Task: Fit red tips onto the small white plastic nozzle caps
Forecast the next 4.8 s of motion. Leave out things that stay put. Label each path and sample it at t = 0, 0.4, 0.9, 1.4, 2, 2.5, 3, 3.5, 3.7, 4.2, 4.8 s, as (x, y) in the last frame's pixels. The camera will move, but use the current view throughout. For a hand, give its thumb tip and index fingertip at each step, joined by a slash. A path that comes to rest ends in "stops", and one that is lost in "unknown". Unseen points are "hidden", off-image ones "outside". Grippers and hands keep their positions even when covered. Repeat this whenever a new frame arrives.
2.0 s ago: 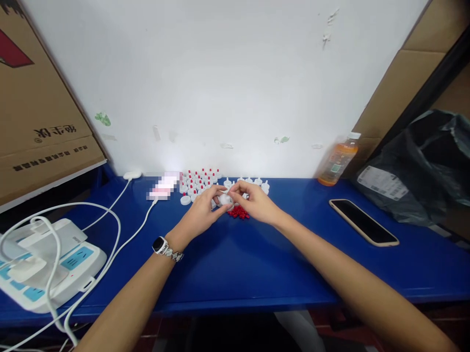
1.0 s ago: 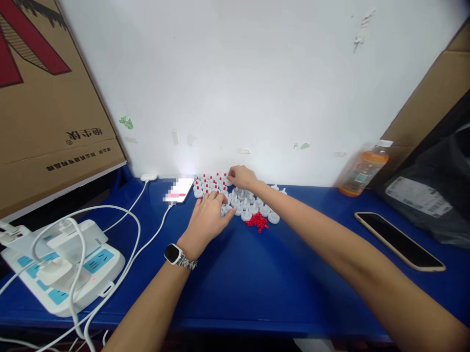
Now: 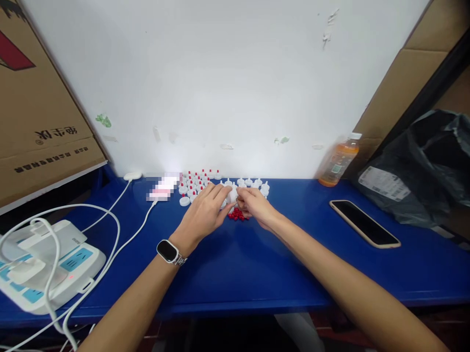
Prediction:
white plastic nozzle cap: (232, 196) (218, 191) (221, 196) (214, 180) (216, 176) hidden hidden hidden hidden hidden hidden
white plastic nozzle cap: hidden hidden hidden hidden hidden hidden (232, 194) (219, 190) (221, 196) (229, 185) (234, 180)
left hand: (234, 203)/(234, 191) (223, 193)/(223, 196) (230, 201)/(222, 190) (208, 190)/(204, 190) (210, 194)/(211, 196) (227, 200)/(220, 182) (233, 202)/(237, 189) (222, 194)/(223, 186) (227, 201)/(228, 191) (229, 207)/(224, 185) (228, 208)/(227, 204)
right hand: (233, 187)/(243, 199) (243, 193)/(248, 201) (227, 190)/(228, 191) (216, 175)/(215, 177) (216, 173)/(218, 171) (227, 179)/(230, 186) (235, 184)/(240, 198) (241, 194)/(249, 201) (239, 202)/(240, 204) (234, 180)/(234, 181) (235, 177)/(234, 177)

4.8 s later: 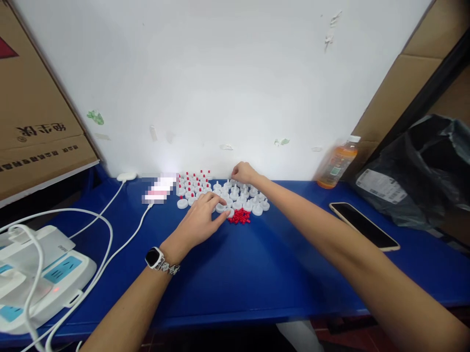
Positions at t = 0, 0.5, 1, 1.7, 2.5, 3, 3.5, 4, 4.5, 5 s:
white plastic nozzle cap: (233, 182) (210, 181) hidden hidden hidden hidden hidden hidden hidden hidden
white plastic nozzle cap: hidden hidden hidden (221, 196) (211, 207) (207, 188) hidden hidden hidden hidden
white plastic nozzle cap: hidden hidden hidden hidden hidden hidden hidden (219, 201) (218, 207) (210, 216)
left hand: (228, 212)/(227, 207) (205, 203)/(208, 203) (212, 197)/(206, 182) (226, 203)/(229, 189) (211, 214)/(212, 206) (199, 208)/(201, 210) (220, 201)/(218, 192) (224, 205)/(224, 195) (219, 213)/(218, 207) (183, 203)/(188, 201)
right hand: (234, 178)/(233, 178) (207, 175)/(212, 173) (214, 175)/(215, 176) (248, 180)/(253, 197) (218, 215)/(218, 217) (205, 186)/(209, 184) (220, 189)/(220, 193) (243, 186)/(247, 203) (224, 204)/(225, 201) (211, 212)/(210, 216)

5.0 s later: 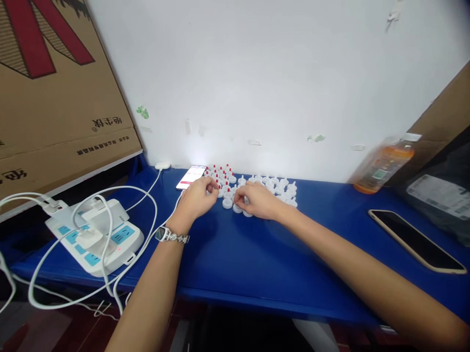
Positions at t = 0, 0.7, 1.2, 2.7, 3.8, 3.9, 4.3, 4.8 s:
white plastic nozzle cap: hidden hidden (257, 197) (245, 193) (228, 180) hidden hidden hidden
white plastic nozzle cap: hidden hidden hidden hidden hidden hidden (258, 195) (248, 190)
left hand: (215, 191)/(218, 190) (239, 193)/(238, 185) (259, 203)/(261, 195) (250, 199)/(246, 180) (230, 187)/(226, 176) (239, 189)/(237, 180) (263, 200)/(265, 192) (252, 181)/(260, 196)
right hand: (239, 202)/(238, 206) (239, 180)/(241, 186) (260, 186)/(268, 201) (253, 189)/(251, 190) (230, 177)/(232, 178) (237, 177)/(238, 180) (264, 183)/(272, 198) (287, 174)/(290, 193)

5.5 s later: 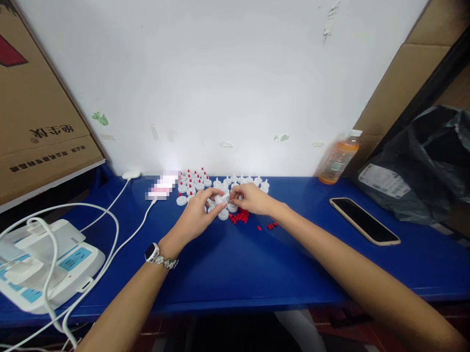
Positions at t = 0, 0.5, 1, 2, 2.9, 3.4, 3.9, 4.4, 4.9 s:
white plastic nozzle cap: (224, 198) (221, 198) (228, 202) (203, 182) hidden hidden hidden hidden hidden
white plastic nozzle cap: hidden hidden hidden hidden (202, 187) (216, 195) (205, 191) (219, 177) (204, 177)
left hand: (227, 203)/(225, 195) (224, 204)/(222, 193) (224, 211)/(219, 208) (204, 192)/(195, 177) (209, 186)/(213, 187) (222, 201)/(219, 191) (214, 196)/(205, 189) (212, 202)/(206, 204) (204, 201)/(203, 204)
right hand: (233, 202)/(231, 204) (221, 191)/(222, 191) (230, 200)/(227, 202) (204, 175)/(209, 179) (237, 181)/(246, 193) (218, 190)/(218, 188) (209, 186)/(210, 187) (220, 173)/(218, 174) (203, 174)/(206, 171)

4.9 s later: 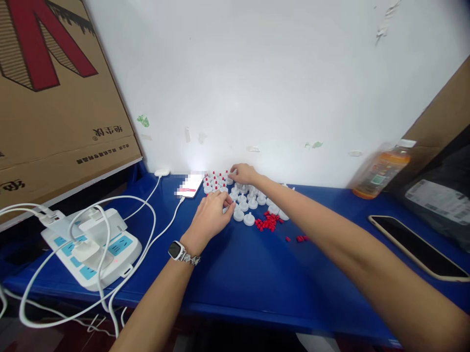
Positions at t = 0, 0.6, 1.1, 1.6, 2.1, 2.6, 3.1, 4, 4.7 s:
white plastic nozzle cap: hidden hidden (241, 195) (247, 203) (254, 208) (238, 186) (226, 185) hidden hidden
left hand: (234, 204)/(232, 207) (246, 200)/(241, 190) (249, 202)/(248, 190) (254, 209)/(250, 200) (246, 204)/(241, 202) (226, 206)/(226, 207) (229, 199)/(225, 193) (251, 206)/(249, 193) (254, 211)/(253, 197)
right hand: (229, 176)/(231, 173) (246, 185)/(246, 191) (271, 190)/(283, 203) (255, 201)/(253, 201) (257, 205)/(254, 207) (240, 184)/(240, 183) (228, 181)/(228, 182) (269, 190)/(276, 203) (259, 197)/(258, 198)

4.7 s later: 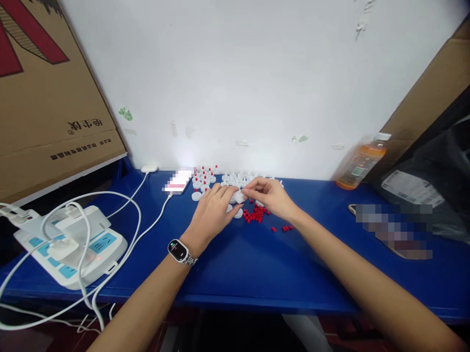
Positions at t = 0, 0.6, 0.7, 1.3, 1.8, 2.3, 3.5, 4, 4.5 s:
white plastic nozzle cap: (239, 197) (245, 194) (242, 194) (240, 193) (240, 192) (211, 178) hidden hidden hidden
left hand: (239, 204)/(239, 191) (230, 205)/(231, 204) (230, 204)/(231, 205) (230, 205)/(231, 205) (228, 204)/(231, 200) (212, 197)/(214, 198) (240, 203)/(238, 190) (237, 201)/(233, 187) (232, 200)/(230, 197)
right hand: (244, 190)/(244, 191) (248, 191)/(245, 193) (245, 190)/(243, 192) (243, 189)/(240, 191) (241, 186)/(238, 185) (211, 175)/(212, 175) (252, 201)/(256, 203) (243, 184)/(242, 184) (243, 191)/(240, 190)

